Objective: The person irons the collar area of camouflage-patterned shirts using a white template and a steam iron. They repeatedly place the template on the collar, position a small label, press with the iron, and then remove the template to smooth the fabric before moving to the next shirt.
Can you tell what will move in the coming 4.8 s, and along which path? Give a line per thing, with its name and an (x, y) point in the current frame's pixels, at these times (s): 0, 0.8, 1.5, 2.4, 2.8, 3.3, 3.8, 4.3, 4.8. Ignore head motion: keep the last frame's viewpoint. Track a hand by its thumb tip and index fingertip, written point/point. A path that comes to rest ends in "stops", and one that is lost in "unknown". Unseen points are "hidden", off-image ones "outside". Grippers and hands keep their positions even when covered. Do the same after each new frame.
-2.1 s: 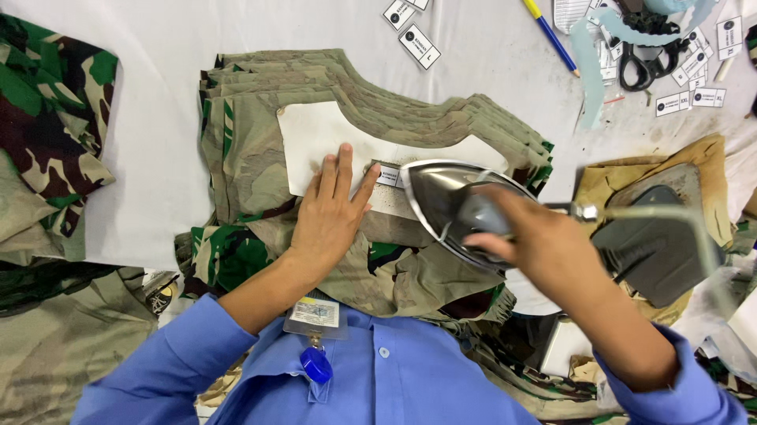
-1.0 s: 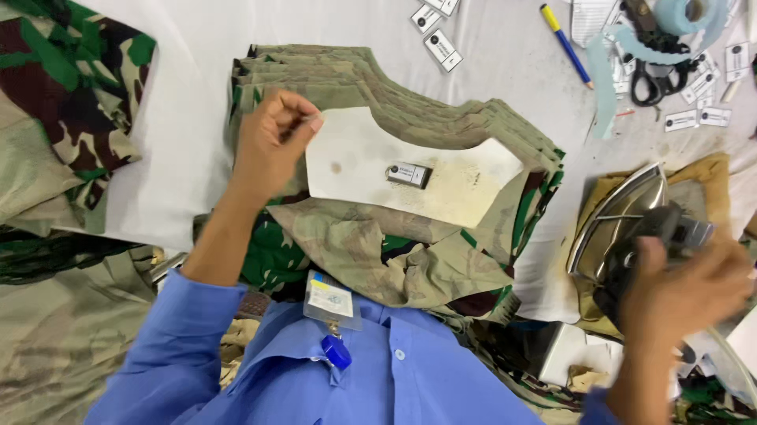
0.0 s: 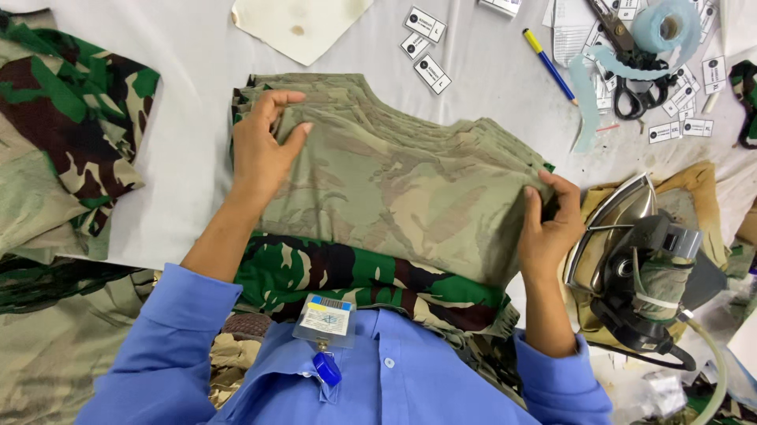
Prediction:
white collar template: (302, 24) (302, 24) (411, 211) (396, 185) stops
small white size label: (432, 73) (432, 73) (432, 73) (432, 73) (442, 73) (485, 68) (452, 189) (451, 189) (397, 180)
small white size label: hidden hidden hidden hidden (440, 77) (464, 65) stops
left hand: (306, 126)/(298, 99) (273, 29)/outside (325, 183)/(323, 166) (378, 199)/(379, 157) (380, 200)/(380, 157) (381, 198)/(379, 155) (382, 201)/(377, 159) (379, 198)/(374, 159) (376, 200)/(374, 159)
right hand: (533, 188)/(548, 175) (453, 203)/(475, 166) (491, 224)/(494, 229) (457, 85)/(469, 77) (458, 79)/(458, 79) (484, 74)/(481, 71) (462, 191)/(459, 193) (460, 191)/(457, 193) (410, 188)/(416, 170)

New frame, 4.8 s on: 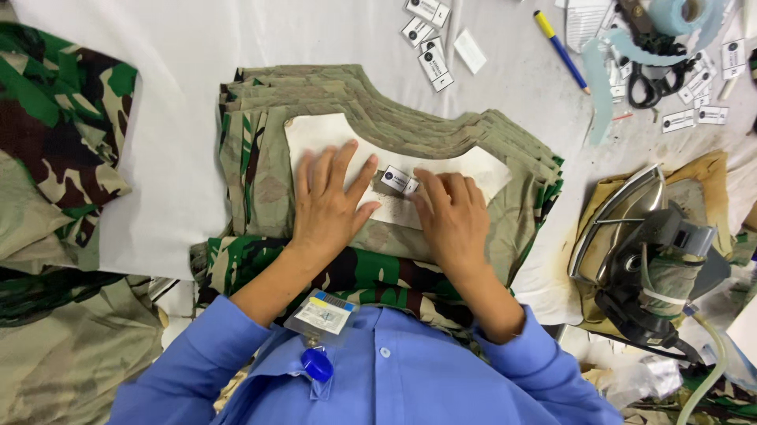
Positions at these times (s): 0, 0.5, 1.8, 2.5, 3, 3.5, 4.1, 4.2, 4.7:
steam iron: (642, 257) (642, 257) (607, 259) (457, 224) (619, 260) (645, 260) stops
white collar template: (397, 179) (397, 179) (397, 179) (397, 179) (398, 188) (365, 72) (312, 98) stops
camouflage shirt panel: hidden hidden hidden hidden hidden (359, 277) (362, 291) (371, 288) (386, 268)
left hand: (377, 201)/(375, 160) (378, 201)/(373, 159) (369, 213)/(383, 174) (355, 192)/(353, 157) (297, 128)/(300, 132) (208, 103)/(183, 88) (271, 261)/(266, 259) (294, 299)/(285, 283) (276, 236)/(273, 229)
right hand: (413, 189)/(419, 172) (415, 207)/(405, 185) (638, 245)/(658, 235) (425, 246)/(434, 209) (685, 230)/(683, 248) (463, 229)/(474, 208) (474, 277)/(481, 285) (471, 290)/(481, 298) (505, 278)/(506, 282)

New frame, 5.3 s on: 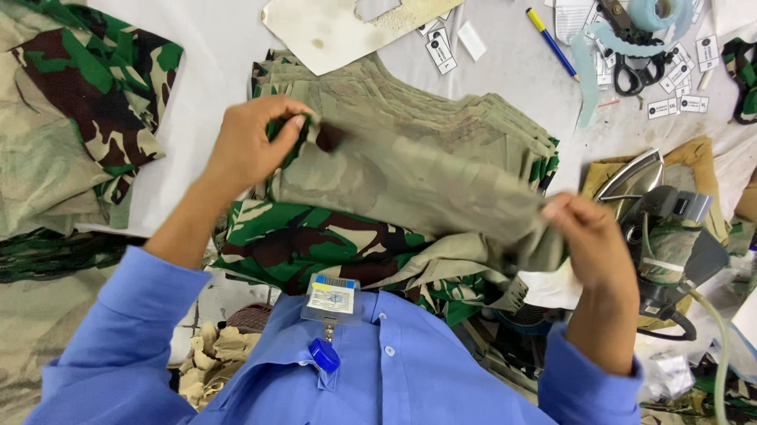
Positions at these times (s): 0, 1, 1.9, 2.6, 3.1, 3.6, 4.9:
white collar template: (361, 24) (361, 24) (361, 24) (373, 10) (401, 191) (401, 156) (401, 149)
small white size label: (471, 40) (471, 40) (471, 40) (471, 40) (471, 40) (471, 40) (458, 159)
camouflage shirt panel: (414, 183) (395, 158) (408, 156) (392, 150) stops
left hand: (297, 119)/(312, 115) (351, 135)/(304, 58) (388, 155)/(383, 121) (290, 5)/(263, 2) (333, 137)/(331, 123) (350, 117)/(353, 98) (394, 167)/(388, 125)
right hand: (545, 209)/(540, 221) (501, 171)/(507, 146) (429, 165)/(457, 122) (435, 148)/(459, 112) (487, 188)/(489, 181) (483, 143)/(498, 151) (473, 154)/(469, 155)

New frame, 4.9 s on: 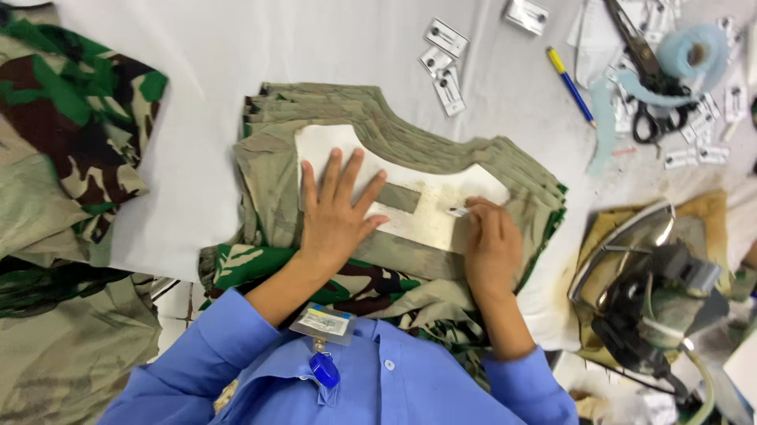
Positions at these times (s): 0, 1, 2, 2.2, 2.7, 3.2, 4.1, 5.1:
steam iron: (648, 289) (648, 289) (640, 284) (635, 284) (476, 241) (463, 241) (647, 289) (647, 289)
white collar template: (400, 196) (400, 196) (400, 196) (400, 196) (400, 196) (400, 196) (402, 164) (379, 105)
small white size label: (459, 211) (399, 199) stops
camouflage shirt panel: hidden hidden hidden hidden hidden (386, 289) (419, 298) (393, 259)
left hand: (390, 215)/(386, 174) (380, 217)/(379, 180) (373, 227)/(384, 188) (373, 228)/(385, 189) (373, 229)/(384, 189) (335, 177)/(311, 138) (240, 118)/(228, 118) (327, 240)/(309, 206)
right hand: (475, 209)/(471, 211) (421, 219)/(415, 204) (693, 275)/(699, 285) (686, 274)/(681, 281) (454, 276)/(467, 232) (439, 264)/(449, 228) (469, 286)/(471, 284) (514, 303)/(521, 289)

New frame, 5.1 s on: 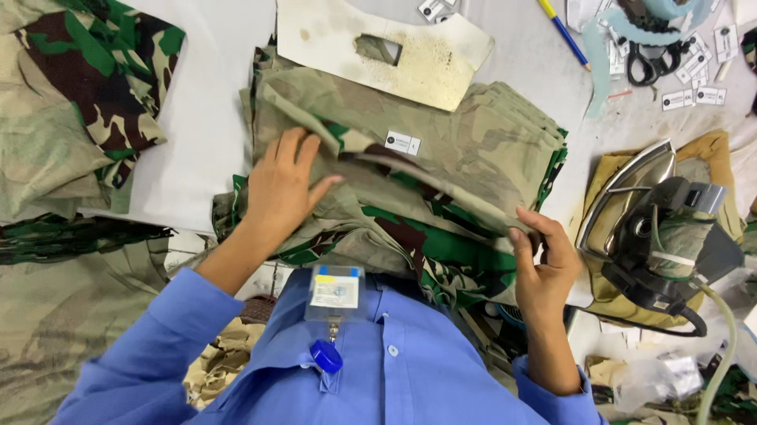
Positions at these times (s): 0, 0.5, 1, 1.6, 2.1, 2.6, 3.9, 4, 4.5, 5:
white collar template: (378, 51) (378, 51) (378, 51) (378, 51) (378, 51) (442, 35) (409, 135) stops
small white size label: (445, 44) (445, 44) (445, 44) (445, 44) (445, 44) (445, 44) (445, 44) (445, 44) (445, 44) (466, 45)
camouflage shirt panel: (396, 183) (407, 157) (404, 181) (401, 163) (395, 151) (395, 158) stops
left hand: (333, 177)/(315, 140) (331, 93)/(326, 77) (360, 169)/(355, 164) (322, 152)/(324, 147) (333, 112)/(329, 99) (329, 59)/(344, 46) (395, 146)/(390, 103) stops
right hand: (516, 227)/(522, 210) (525, 149)/(524, 128) (450, 266)/(442, 269) (499, 164)/(499, 145) (475, 67)/(492, 63) (535, 72)/(539, 75) (501, 143)/(506, 145) (498, 145)/(515, 141) (497, 107)/(500, 110) (470, 55)/(483, 41)

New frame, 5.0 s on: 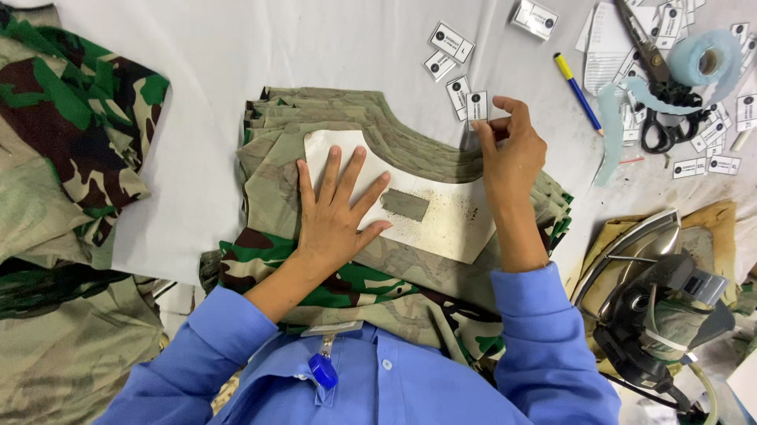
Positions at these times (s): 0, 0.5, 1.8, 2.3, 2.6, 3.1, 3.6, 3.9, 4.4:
steam iron: (651, 301) (651, 301) (611, 293) (472, 253) (476, 262) (651, 303) (656, 325) stops
white collar template: (406, 204) (406, 204) (406, 204) (406, 204) (406, 204) (406, 215) (335, 98) stops
small white size label: (477, 109) (411, 215) (403, 209) stops
camouflage shirt panel: hidden hidden hidden hidden hidden (384, 332) (384, 332) (383, 326) (402, 317)
left hand: (393, 220)/(390, 175) (392, 222)/(389, 178) (376, 226)/(390, 199) (373, 230)/(385, 201) (335, 176)/(312, 141) (305, 168)/(315, 167) (317, 300)/(293, 265) (290, 311)/(294, 291) (254, 258)/(239, 237)
right hand: (480, 120)/(495, 110) (428, 210)/(434, 201) (632, 288)/(659, 293) (442, 273)/(455, 235) (447, 278)/(460, 245) (698, 292)/(741, 290) (527, 303)/(540, 289) (494, 326)/(493, 324) (588, 326)/(584, 316)

